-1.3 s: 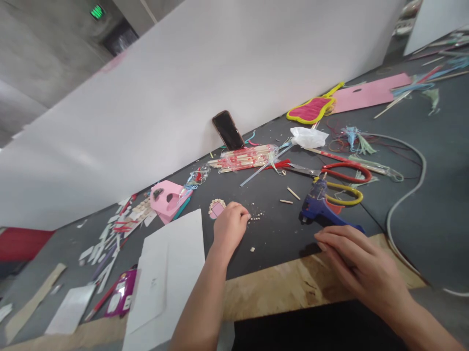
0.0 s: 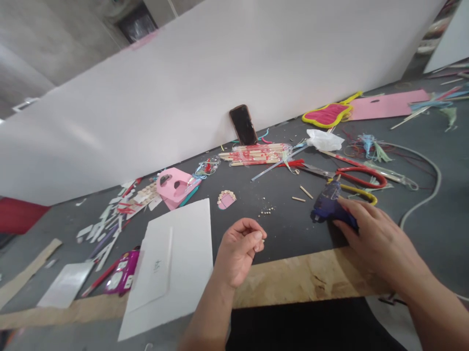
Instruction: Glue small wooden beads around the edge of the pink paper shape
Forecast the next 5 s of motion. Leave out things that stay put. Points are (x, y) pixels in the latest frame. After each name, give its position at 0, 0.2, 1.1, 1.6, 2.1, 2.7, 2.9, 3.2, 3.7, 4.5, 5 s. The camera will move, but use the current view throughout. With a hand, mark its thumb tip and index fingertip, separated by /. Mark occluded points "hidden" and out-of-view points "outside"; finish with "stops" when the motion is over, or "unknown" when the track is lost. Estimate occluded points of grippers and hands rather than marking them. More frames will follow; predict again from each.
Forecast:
blue hot glue gun: (330, 205) (330, 204) (318, 246) (314, 244) (313, 243) (313, 244) (313, 244) (312, 244) (312, 244) (313, 244) (343, 217)
small wooden bead: hidden hidden (259, 231) (260, 234) (260, 233) (260, 233) (260, 233) (260, 234) (259, 233) (260, 233) (248, 231)
left hand: (263, 232)/(259, 228) (259, 230)/(258, 228) (259, 231)/(252, 224) (260, 231)/(249, 222) (260, 231)/(250, 221) (260, 230)/(250, 222) (260, 231)/(250, 223) (260, 230)/(249, 222) (260, 230)/(249, 222) (259, 231)/(249, 223) (245, 230)/(237, 224)
right hand: (337, 216)/(336, 201) (340, 215)/(340, 199) (322, 253)/(305, 238) (316, 253)/(302, 250) (314, 251)/(303, 255) (313, 249)/(298, 231) (313, 249)/(299, 230) (313, 249)/(299, 228) (313, 248)/(300, 228) (313, 249)/(299, 228) (327, 226)/(330, 204)

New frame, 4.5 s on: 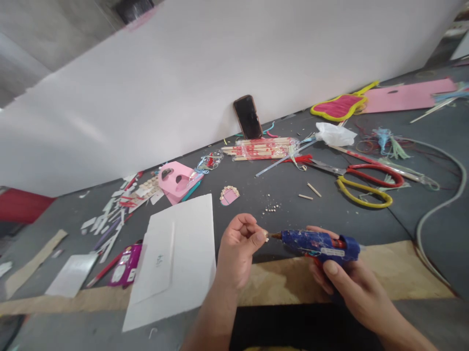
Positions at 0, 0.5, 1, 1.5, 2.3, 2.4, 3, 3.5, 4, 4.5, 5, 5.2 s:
blue hot glue gun: (323, 247) (358, 219) (338, 203) stops
small glued cluster of wooden beads: (267, 239) (267, 239) (267, 239) (266, 239) (266, 248) stops
small wooden bead: (266, 233) (253, 230) (244, 235) (244, 236) (261, 246) stops
left hand: (265, 231)/(254, 222) (251, 229)/(242, 222) (241, 232)/(235, 228) (243, 234)/(236, 230) (260, 243)/(252, 233) (261, 244)/(253, 233) stops
right hand: (325, 253)/(308, 229) (340, 228)/(343, 204) (299, 230)/(300, 221) (265, 238)/(270, 240) (268, 246)/(264, 248) (268, 246)/(265, 249) (268, 247)/(266, 248) (268, 247)/(265, 249) (269, 248)/(264, 249) (269, 249)/(264, 250) (269, 250)/(265, 249) (269, 250)/(265, 246)

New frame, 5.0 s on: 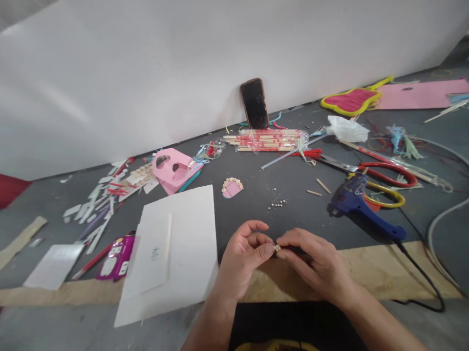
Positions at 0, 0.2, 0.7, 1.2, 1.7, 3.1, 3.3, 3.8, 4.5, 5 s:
left hand: (274, 244)/(266, 228) (273, 243)/(266, 228) (275, 244)/(267, 229) (274, 246)/(266, 230) (272, 245)/(263, 229) (273, 244)/(262, 228) (273, 245)/(263, 229) (270, 243)/(261, 229) (266, 244)/(259, 228) (262, 241)/(257, 227)

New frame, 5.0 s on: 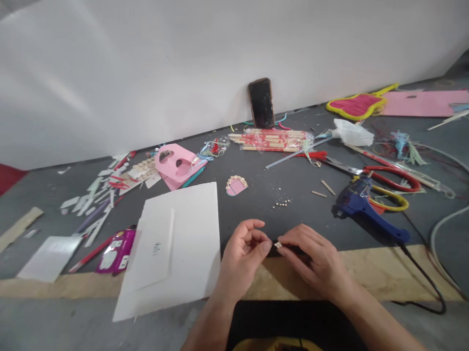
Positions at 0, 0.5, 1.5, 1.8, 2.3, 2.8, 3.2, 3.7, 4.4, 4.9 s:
blue hot glue gun: (358, 204) (358, 204) (358, 204) (358, 204) (358, 204) (358, 204) (358, 204) (362, 207) (402, 230) (372, 228)
small glued cluster of wooden beads: (278, 245) (275, 236) (302, 234) (302, 234) (302, 234) (302, 234) (302, 234) (302, 234) hidden hidden
left hand: (269, 239)/(263, 225) (247, 227)/(243, 219) (277, 208)/(285, 200) (274, 211)/(281, 203) (291, 201)/(292, 203) (297, 224)/(302, 226) (301, 233)/(306, 237) (294, 225)/(296, 229) (292, 228)/(284, 227) (293, 231)/(287, 229)
right hand: (282, 245)/(279, 245) (278, 237)/(275, 235) (297, 245)/(294, 226) (298, 248)/(297, 226) (304, 244)/(298, 229) (307, 244)/(300, 226) (323, 245)/(318, 224) (381, 224)/(380, 206) (424, 233)/(398, 204) (384, 226)/(361, 216)

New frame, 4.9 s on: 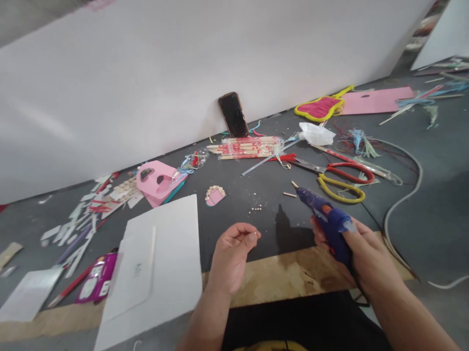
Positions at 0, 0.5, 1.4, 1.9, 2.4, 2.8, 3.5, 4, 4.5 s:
blue hot glue gun: (331, 220) (279, 231) (314, 191) (391, 178) (441, 176) (297, 219) (294, 242) stops
left hand: (257, 234)/(254, 232) (264, 239)/(264, 239) (305, 257)/(314, 264) (275, 251)/(282, 256) (257, 250)/(263, 256) (254, 245)/(259, 249) (235, 224)/(237, 224) stops
right hand: (332, 218)/(319, 210) (287, 246)/(283, 214) (321, 193)/(303, 202) (387, 175)/(371, 178) (440, 182)/(412, 181) (289, 229)/(282, 234) (291, 259)/(277, 259) (290, 258)/(274, 228) (289, 258)/(274, 240)

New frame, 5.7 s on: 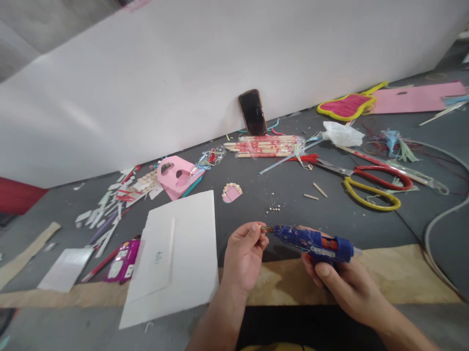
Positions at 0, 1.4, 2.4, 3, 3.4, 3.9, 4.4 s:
blue hot glue gun: (320, 246) (332, 242) (377, 212) (390, 206) stops
small glued cluster of wooden beads: hidden (301, 243) (301, 243) (301, 243) (301, 243) (297, 241) (291, 240)
small wooden bead: (262, 227) (258, 227) (251, 233) (260, 235) (262, 237) (264, 237) (269, 238)
left hand: (261, 223)/(262, 226) (256, 224)/(258, 229) (247, 232)/(248, 230) (255, 232)/(259, 235) (257, 233)/(261, 237) (260, 235)/(264, 238) (266, 235)/(271, 239)
right hand: (313, 262)/(305, 271) (335, 252)/(314, 265) (364, 221)/(362, 219) (363, 238)/(351, 226) (310, 241)/(294, 237) (308, 239)/(298, 244) (290, 240)/(292, 238)

